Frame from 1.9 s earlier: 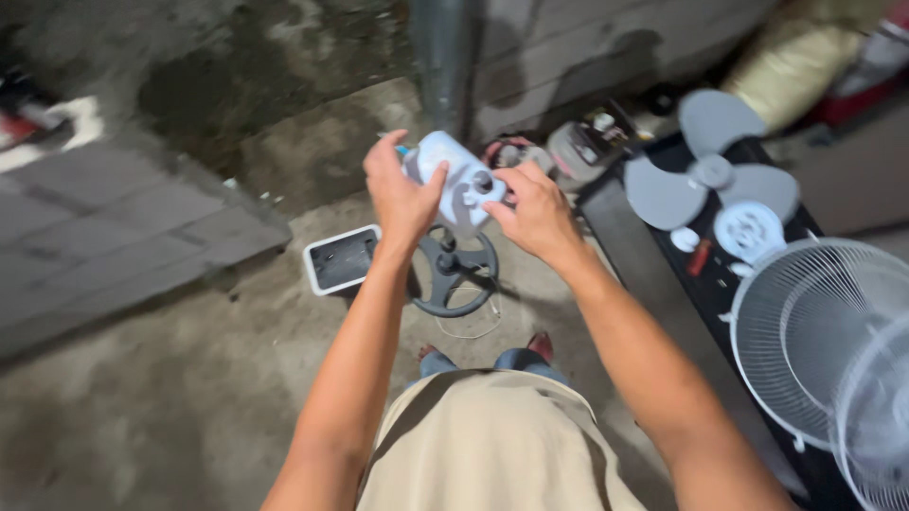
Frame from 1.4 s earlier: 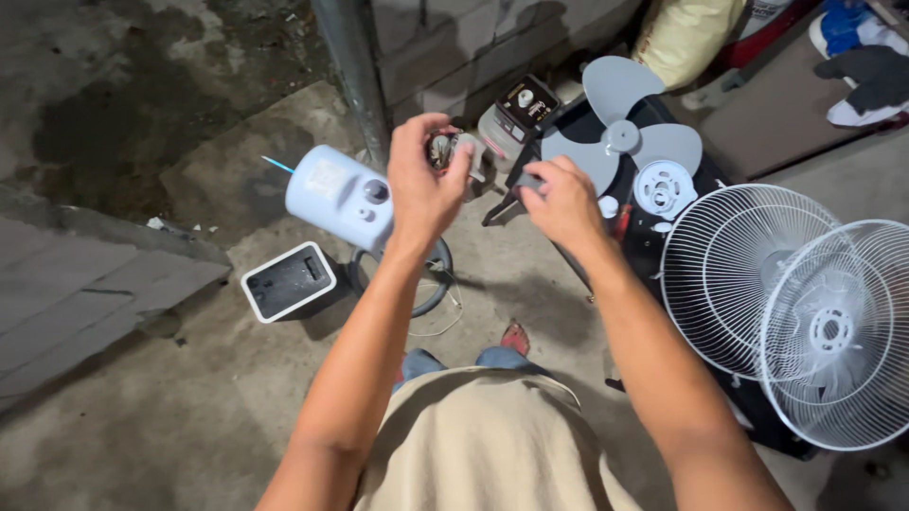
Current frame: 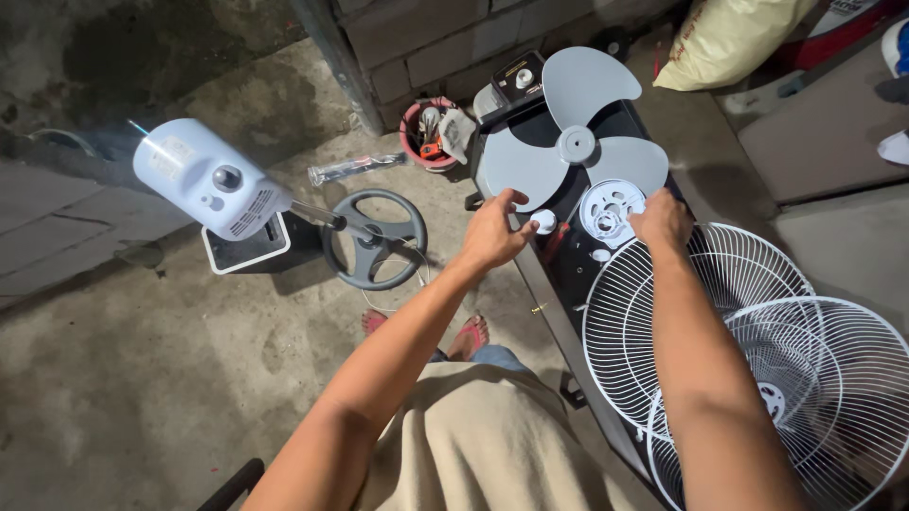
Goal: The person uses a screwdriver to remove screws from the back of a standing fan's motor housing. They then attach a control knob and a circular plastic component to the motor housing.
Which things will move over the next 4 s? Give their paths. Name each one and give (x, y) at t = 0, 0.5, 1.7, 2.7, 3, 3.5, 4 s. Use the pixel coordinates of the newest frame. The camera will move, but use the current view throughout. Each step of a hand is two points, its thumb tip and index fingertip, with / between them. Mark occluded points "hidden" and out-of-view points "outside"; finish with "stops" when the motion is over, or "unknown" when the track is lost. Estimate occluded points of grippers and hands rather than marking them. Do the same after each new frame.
standing fan with pale blue motor housing: (207, 177) (207, 177) (207, 177) (207, 177) (207, 177) (204, 176) (224, 163)
round perforated plastic motor cover: (612, 212) (613, 213) (628, 188) (308, 156) (147, 119) (10, 147) (60, 196)
left hand: (536, 225)/(521, 198) (536, 226)/(522, 200) (529, 226)/(516, 201) (371, 136)/(357, 123) (215, 127)/(201, 112) (34, 141)/(21, 114) (93, 146)/(108, 144)
right hand: (629, 216)/(649, 201) (645, 214)/(652, 195) (642, 197)/(655, 189) (401, 162)/(408, 149) (294, 170)/(291, 125) (215, 226)/(216, 123) (239, 211)/(219, 99)

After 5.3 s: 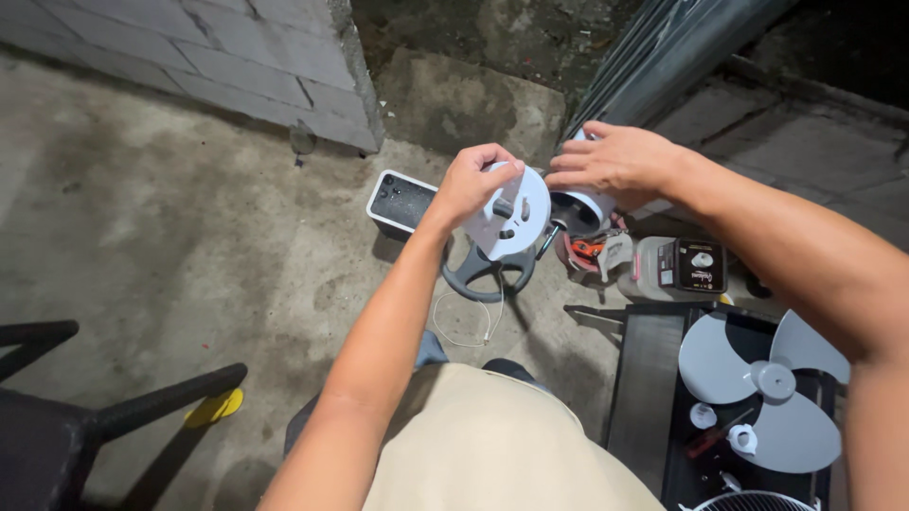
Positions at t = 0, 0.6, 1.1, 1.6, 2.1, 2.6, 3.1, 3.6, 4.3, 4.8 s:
standing fan with pale blue motor housing: (582, 187) (590, 164) (597, 160) (618, 167) stops
round perforated plastic motor cover: (507, 209) (517, 217) (542, 227) (573, 237) (579, 237) (579, 237) (578, 234) (588, 220) (594, 213) (600, 207)
left hand: (518, 167)/(515, 171) (512, 192)/(522, 182) (530, 209)/(548, 196) (557, 221)/(578, 200) (554, 230)/(560, 209) (548, 233)/(556, 211) (546, 228)/(555, 205) (556, 216)/(561, 188) (563, 206)/(571, 175) (574, 191)/(577, 168)
right hand: (609, 195)/(543, 183) (615, 178)/(563, 160) (631, 202)/(618, 157) (597, 251)/(606, 237) (605, 260)/(614, 244) (604, 261)/(612, 246) (607, 255)/(615, 242) (614, 241)/(630, 230) (620, 230)/(638, 216) (628, 225)/(643, 213)

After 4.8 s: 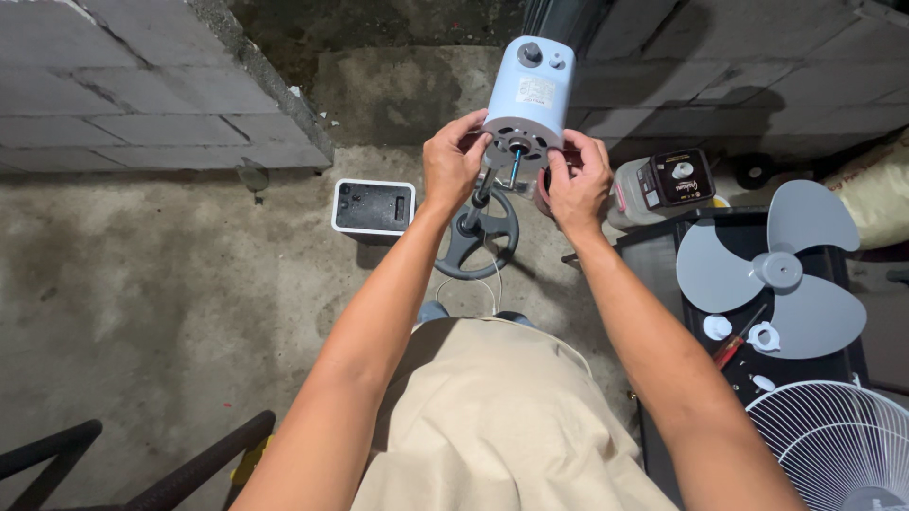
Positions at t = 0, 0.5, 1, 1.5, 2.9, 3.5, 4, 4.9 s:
standing fan with pale blue motor housing: (530, 91) (530, 91) (529, 87) (534, 83) (527, 79) (529, 117) (533, 126) (529, 136)
round perforated plastic motor cover: (520, 142) (519, 133) (520, 135) (525, 129) (525, 115) (527, 163) (532, 171) (529, 180)
left hand: (489, 135)/(484, 110) (487, 127)/(483, 102) (497, 141)/(489, 92) (505, 138)/(510, 92) (500, 110)/(483, 76) (507, 169)/(489, 106) (504, 204)/(512, 72) (496, 214)/(513, 81)
right hand: (553, 151)/(564, 135) (554, 144)/(564, 126) (547, 152)/(570, 106) (547, 150)/(576, 94) (554, 122)/(565, 92) (557, 176)/(569, 140) (553, 193)/(570, 83) (557, 211)/(558, 88)

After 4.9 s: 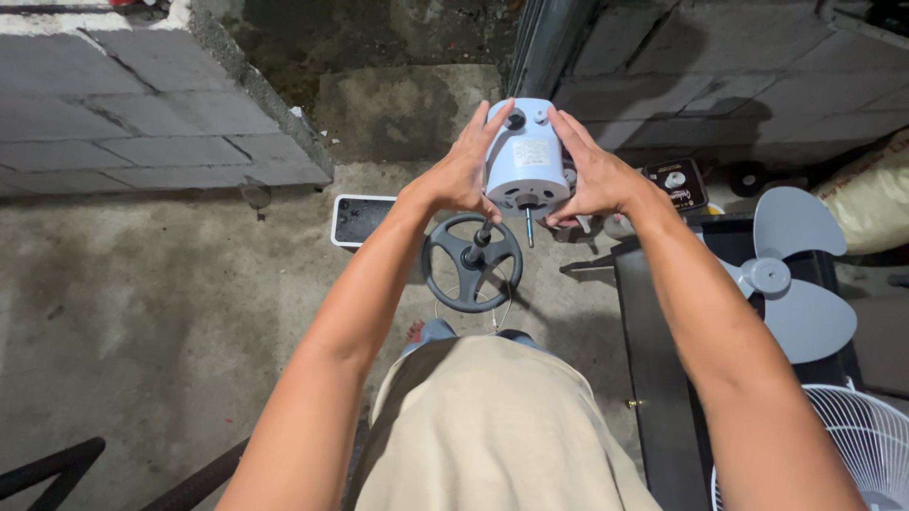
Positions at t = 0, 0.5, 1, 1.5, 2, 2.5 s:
round perforated plastic motor cover: (527, 196) (546, 194) stops
left hand: (496, 229)/(509, 101) (500, 250)/(468, 192) (616, 301)/(605, 279) (673, 354)/(660, 333) stops
right hand: (555, 226)/(552, 107) (574, 235)/(609, 129) (668, 273)/(673, 251) (763, 374)/(767, 357) (758, 366)/(757, 355) (734, 361)/(735, 355)

